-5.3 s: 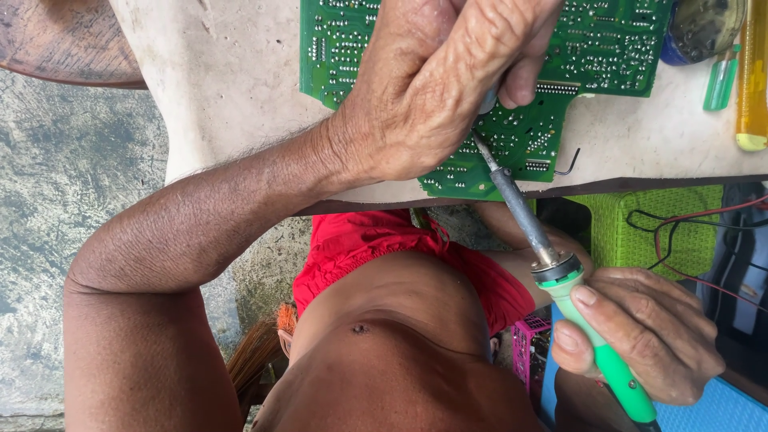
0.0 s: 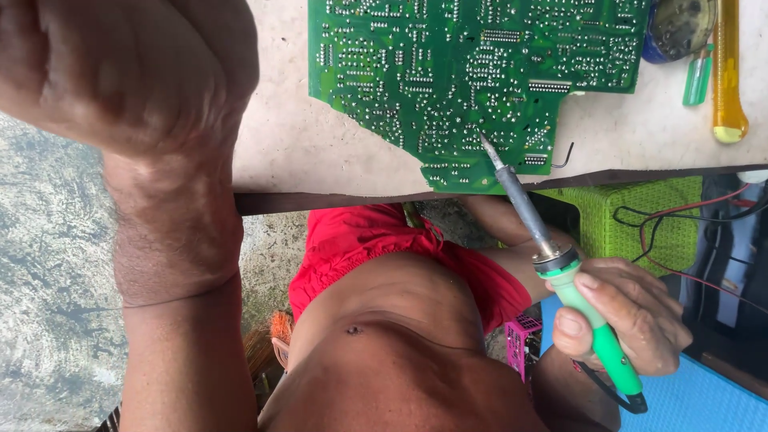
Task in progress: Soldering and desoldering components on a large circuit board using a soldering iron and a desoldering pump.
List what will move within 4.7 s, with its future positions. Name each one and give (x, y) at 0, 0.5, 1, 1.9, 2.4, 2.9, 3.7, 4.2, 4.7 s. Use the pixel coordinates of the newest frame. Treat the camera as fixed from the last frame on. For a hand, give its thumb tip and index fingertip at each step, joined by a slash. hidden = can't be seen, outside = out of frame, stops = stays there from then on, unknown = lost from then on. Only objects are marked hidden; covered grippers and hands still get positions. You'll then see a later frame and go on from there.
green-handled soldering iron: (557, 262) (547, 259) (548, 261) (525, 260) (534, 263) (536, 262) (577, 271) (576, 276) (546, 253)
blue and silver desoldering pump: hidden hidden hidden hidden (525, 16) (513, 16) hidden hidden (179, 7)
right hand: (566, 313)/(584, 281) (557, 304)/(572, 275) (558, 307)/(573, 277) (521, 307)/(525, 282) (534, 310)/(538, 288) (538, 307)/(549, 285) (577, 319)/(599, 297) (581, 323)/(605, 297) (544, 298)/(559, 277)

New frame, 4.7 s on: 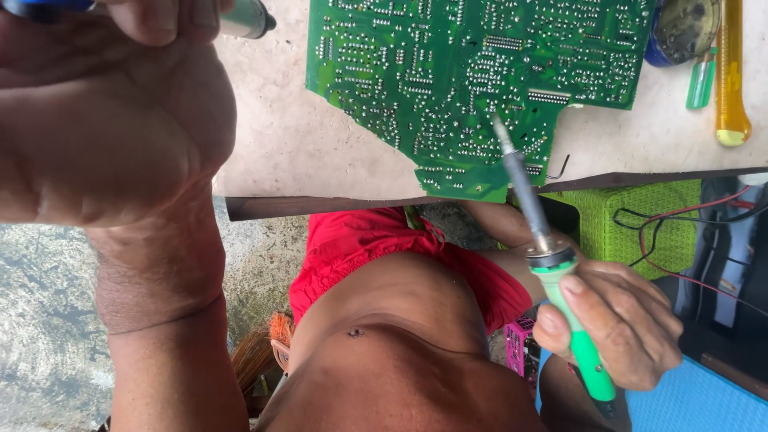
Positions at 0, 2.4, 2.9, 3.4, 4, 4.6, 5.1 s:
green-handled soldering iron: (552, 258) (615, 260) (615, 250) (598, 263) (558, 271) (551, 273) (551, 277)
blue and silver desoldering pump: (180, 10) hidden outside outside outside (556, 0) outside
right hand: (550, 304)/(565, 283) (629, 312)/(654, 278) (629, 287)/(655, 268) (605, 313)/(634, 280) (564, 322)/(589, 290) (552, 322)/(575, 291) (554, 324)/(573, 297)

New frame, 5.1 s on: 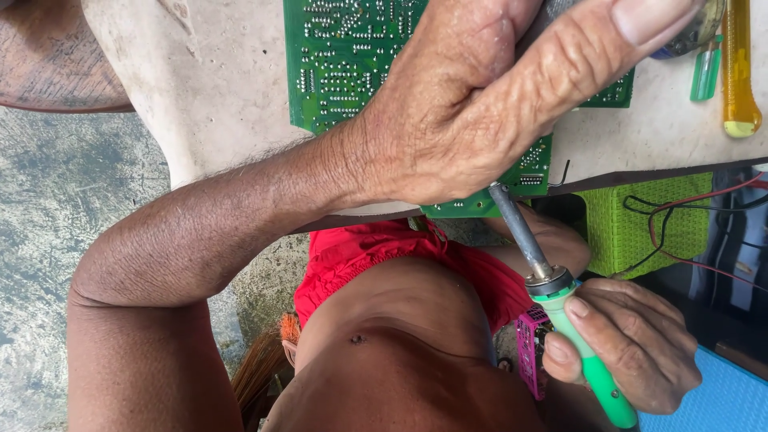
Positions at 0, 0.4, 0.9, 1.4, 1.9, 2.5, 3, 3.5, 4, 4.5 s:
green-handled soldering iron: (550, 284) (549, 285) (552, 281) (552, 277) (553, 274) (555, 268) (564, 269) (564, 273) (579, 276) (569, 268)
blue and silver desoldering pump: (546, 14) (550, 10) (545, 5) hidden hidden (565, 19) (562, 27) (591, 69) (560, 80) (460, 74)
large green circuit board: (372, 66) (372, 66) (372, 66) (372, 66) (372, 66) (372, 66) (372, 66) (401, 93) (376, 126) (376, 126)
left hand: outside/(540, 60) outside/(543, 67) (583, 8)/(542, 83) (608, 12)/(544, 97) (612, 16)/(549, 104) (644, 50)/(579, 98) (629, 48)/(591, 75) (630, 115)/(611, 106) (652, 101)/(619, 99) (475, 6)/(456, 104)
right hand: (553, 333)/(572, 306) (555, 335)/(571, 307) (554, 329)/(574, 304) (557, 323)/(577, 297) (554, 321)/(574, 295) (564, 316)/(580, 284) (578, 316)/(593, 281) (576, 317)/(592, 286) (591, 331)/(610, 293) (580, 320)/(596, 283)

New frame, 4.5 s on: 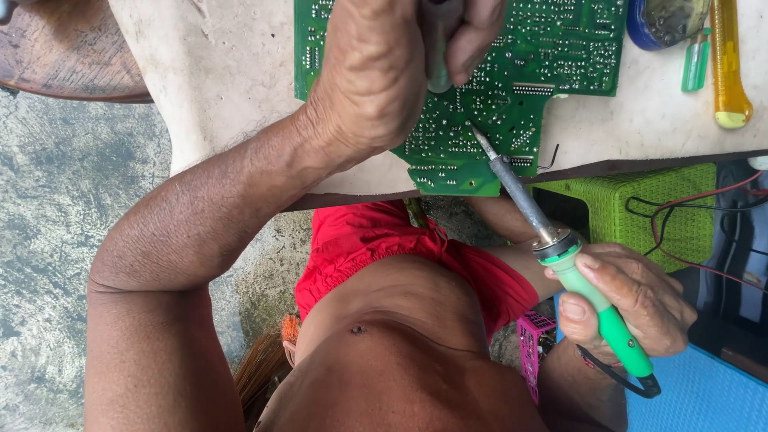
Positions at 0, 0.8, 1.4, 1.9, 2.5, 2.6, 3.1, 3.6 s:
blue and silver desoldering pump: (439, 30) (442, 87) (491, 13) (501, 25) (519, 25) (536, 44) (505, 7) (509, 36)
large green circuit board: (480, 78) (480, 78) (480, 78) (480, 78) (480, 78) (398, 56) (365, 54) (355, 47)
left hand: outside/(442, 72) (475, 25)/(444, 60) (529, 26)/(528, 41) (566, 27)/(557, 19) (568, 47)/(556, 32) (566, 64)/(575, 22) (533, 25)/outside (589, 41)/(569, 14)
right hand: (568, 296)/(584, 261) (566, 299)/(581, 264) (571, 299)/(587, 266) (567, 298)/(583, 262) (568, 300)/(582, 262) (573, 300)/(587, 266) (581, 302)/(599, 267) (564, 297)/(584, 263)

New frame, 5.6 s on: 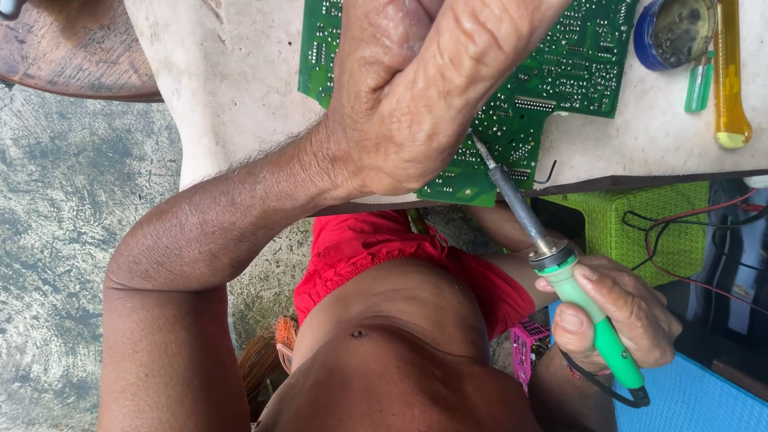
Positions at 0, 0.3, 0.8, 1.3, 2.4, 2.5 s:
green-handled soldering iron: (553, 259) (554, 259) (554, 259) (571, 265) (547, 269) (538, 267)
left hand: (327, 18)/(345, 7) (337, 38)/(357, 27) unknown
right hand: (567, 305)/(583, 274) (573, 306)/(586, 274) (572, 306)/(584, 275) (598, 314)/(615, 279) (556, 316)/(582, 285) (553, 317)/(575, 286)

